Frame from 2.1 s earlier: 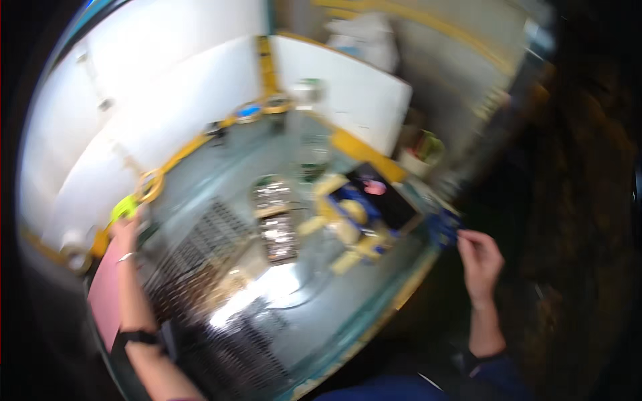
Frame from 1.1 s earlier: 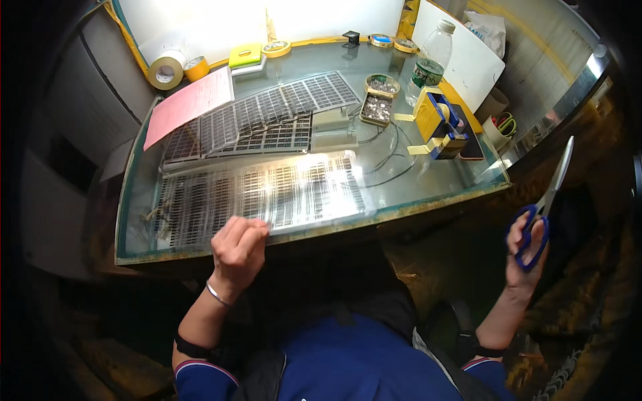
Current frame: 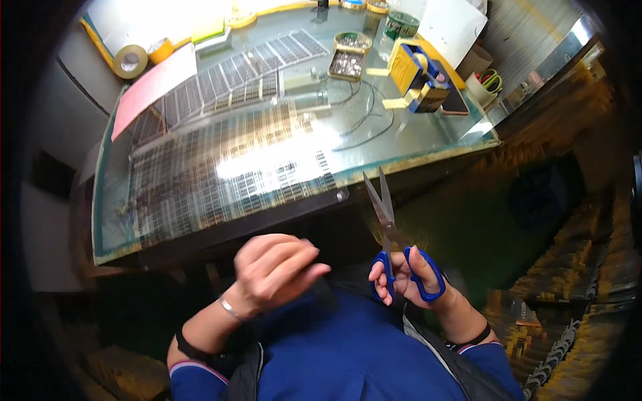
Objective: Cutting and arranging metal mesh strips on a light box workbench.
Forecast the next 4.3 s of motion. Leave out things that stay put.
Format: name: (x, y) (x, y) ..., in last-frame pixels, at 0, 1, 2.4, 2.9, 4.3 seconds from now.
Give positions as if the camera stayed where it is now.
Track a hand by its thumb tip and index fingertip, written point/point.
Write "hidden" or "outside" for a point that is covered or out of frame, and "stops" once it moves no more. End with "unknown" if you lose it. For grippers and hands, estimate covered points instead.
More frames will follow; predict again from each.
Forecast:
blue-handled scissors: (394, 241) (379, 260) (369, 265) (371, 262) (373, 258)
transparent mesh-patterned sheet: (236, 195) (245, 200) (243, 202) (244, 207) (250, 223)
left hand: (323, 269)/(314, 247) (339, 209)/(346, 203) (342, 219)/(349, 216) (345, 229)/(351, 225) (353, 261)/(359, 258)
right hand: (414, 244)/(374, 277) (395, 259)/(366, 301) (359, 277)/(362, 294) (362, 275)/(367, 291) (366, 270)/(362, 285)

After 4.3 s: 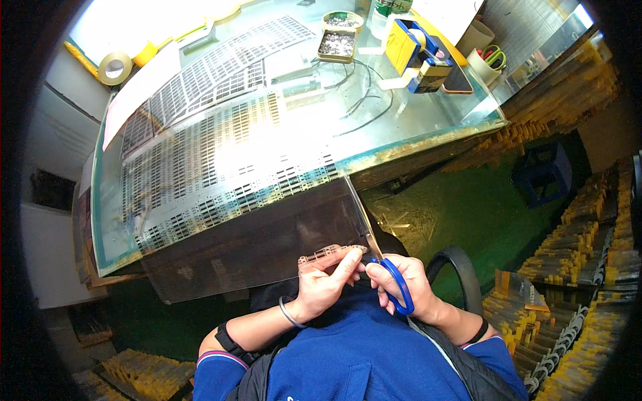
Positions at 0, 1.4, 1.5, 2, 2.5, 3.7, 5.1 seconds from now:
transparent mesh-patterned sheet: (246, 223) (231, 198) (230, 199) (233, 204) (237, 209) (244, 212) (257, 221)
left hand: (357, 255)/(363, 252) (317, 207)/(327, 219) (320, 208)/(329, 219) (333, 210)/(338, 215) (338, 211)/(340, 215) (350, 231)/(355, 235) (364, 253)/(371, 267)
right hand: (370, 266)/(367, 281) (389, 278)/(392, 290) (389, 276)/(392, 288) (383, 275)/(390, 292) (368, 280)/(380, 293) (364, 274)/(381, 287) (370, 271)/(375, 271)

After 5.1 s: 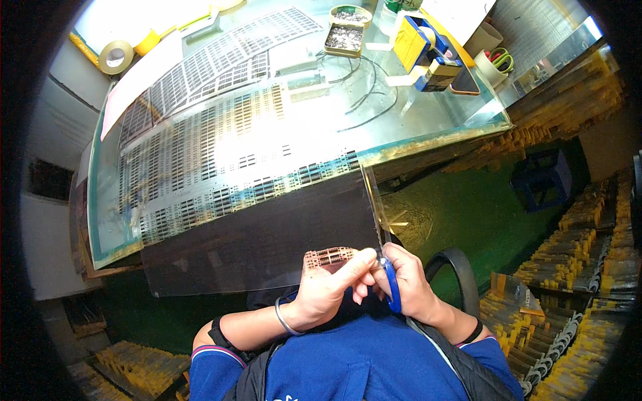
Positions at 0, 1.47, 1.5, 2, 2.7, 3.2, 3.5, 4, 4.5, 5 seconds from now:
blue-handled scissors: (382, 247) (416, 223) (414, 224) (388, 243) (387, 251) (377, 256) (376, 254) (378, 254) (378, 252) (382, 248)
transparent mesh-patterned sheet: (256, 216) (189, 163) (195, 166) (220, 177) (240, 183) (240, 184) (240, 187) (243, 198) (246, 207) (251, 216)
left hand: (366, 252)/(372, 266) (169, 127)/(176, 111) (185, 127)/(192, 113) (324, 242)/(325, 252) (348, 196)/(357, 193) (352, 205)/(357, 200) (350, 211)/(356, 208) (351, 227)/(358, 223) (356, 241)/(363, 237) (361, 255)/(367, 249)
right hand: (370, 270)/(375, 270) (402, 236)/(397, 244) (400, 238)/(395, 247) (391, 262)/(374, 277) (405, 253)/(376, 293) (369, 272)/(371, 291) (367, 271)/(374, 288) (366, 271)/(377, 286) (369, 268)/(377, 286) (373, 263)/(370, 279)

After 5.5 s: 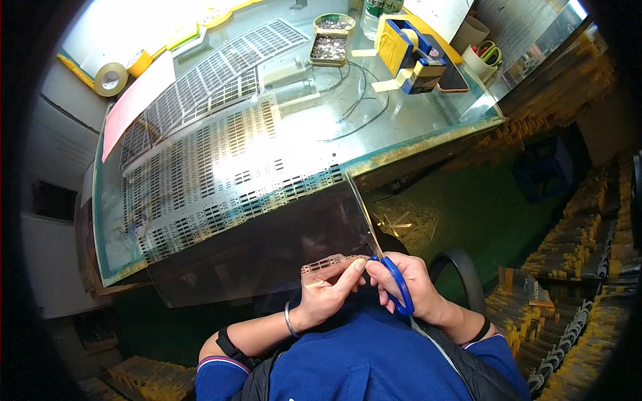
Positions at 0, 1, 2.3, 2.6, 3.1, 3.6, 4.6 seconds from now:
blue-handled scissors: (379, 251) (382, 258) (375, 263) (375, 263) (376, 261) (375, 257) (380, 250)
transparent mesh-patterned sheet: (251, 231) (221, 208) (233, 218) (236, 220) (240, 223) (244, 227) (255, 234)
left hand: (360, 266)/(367, 260) (311, 218)/(321, 228) (338, 225)/(340, 234) (340, 228)/(344, 238) (348, 239)/(351, 250) (353, 250)/(356, 262) (368, 263)/(373, 276)
right hand: (372, 266)/(368, 282) (380, 277)/(389, 287) (363, 281)/(381, 291) (365, 282)/(382, 291) (364, 279)/(381, 288) (365, 275)/(380, 285) (372, 275)/(382, 275)

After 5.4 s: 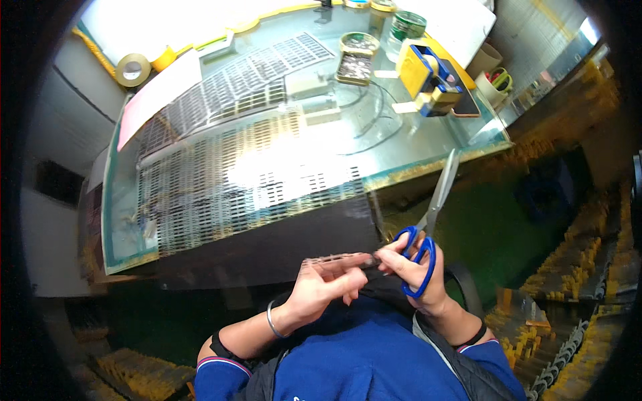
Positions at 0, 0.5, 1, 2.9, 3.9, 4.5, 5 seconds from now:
blue-handled scissors: (428, 223) (455, 211) (454, 213) (400, 261) (389, 267) stops
transparent mesh-patterned sheet: (263, 219) (242, 214) (235, 204) (167, 127) stops
transparent mesh-patterned sheet: (223, 155) (223, 155) (223, 155) (262, 196) (259, 206) (259, 219) (265, 230)
left hand: (353, 267)/(360, 263) (172, 256)/(181, 254) (157, 246)/(162, 238) (365, 213)/(370, 211) (364, 230)/(369, 227) (364, 248)/(369, 246) (372, 261)/(378, 258)
right hand: (393, 253)/(398, 250) (419, 234)/(428, 228) (424, 229)/(429, 226) (423, 264)/(384, 303) (380, 283)/(386, 300) (379, 285)/(388, 300) (382, 278)/(386, 296)

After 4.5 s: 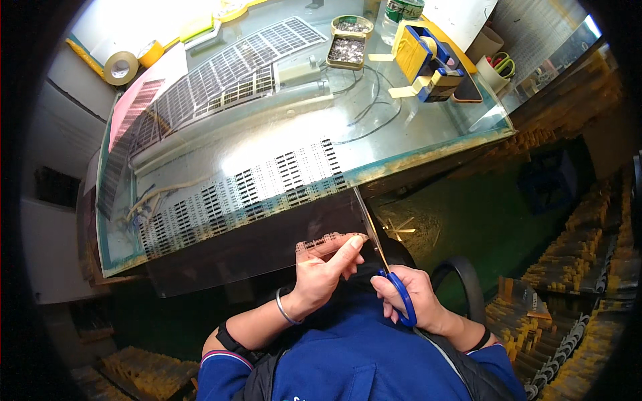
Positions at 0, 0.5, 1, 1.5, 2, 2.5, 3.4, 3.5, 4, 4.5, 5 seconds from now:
transparent mesh-patterned sheet: (249, 216) (255, 227) (262, 233) (262, 234) (240, 210) (238, 208) (244, 215) (245, 215) (251, 218) (256, 221) (261, 227)
left hand: (357, 242)/(362, 241) (366, 257)/(373, 252) (371, 265)/(377, 264) (370, 269)/(376, 265) (341, 231)/(348, 229) (330, 219)/(338, 232) (346, 225)/(346, 231) unknown
right hand: (374, 281)/(384, 296) (377, 275)/(382, 293) (382, 270)/(379, 288) (381, 268)/(377, 287) (388, 279)/(397, 290) (392, 282)/(399, 294) (372, 288)/(384, 299) (370, 286)/(384, 297) (370, 283)/(386, 295) (371, 281)/(387, 293) (372, 278)/(385, 290)

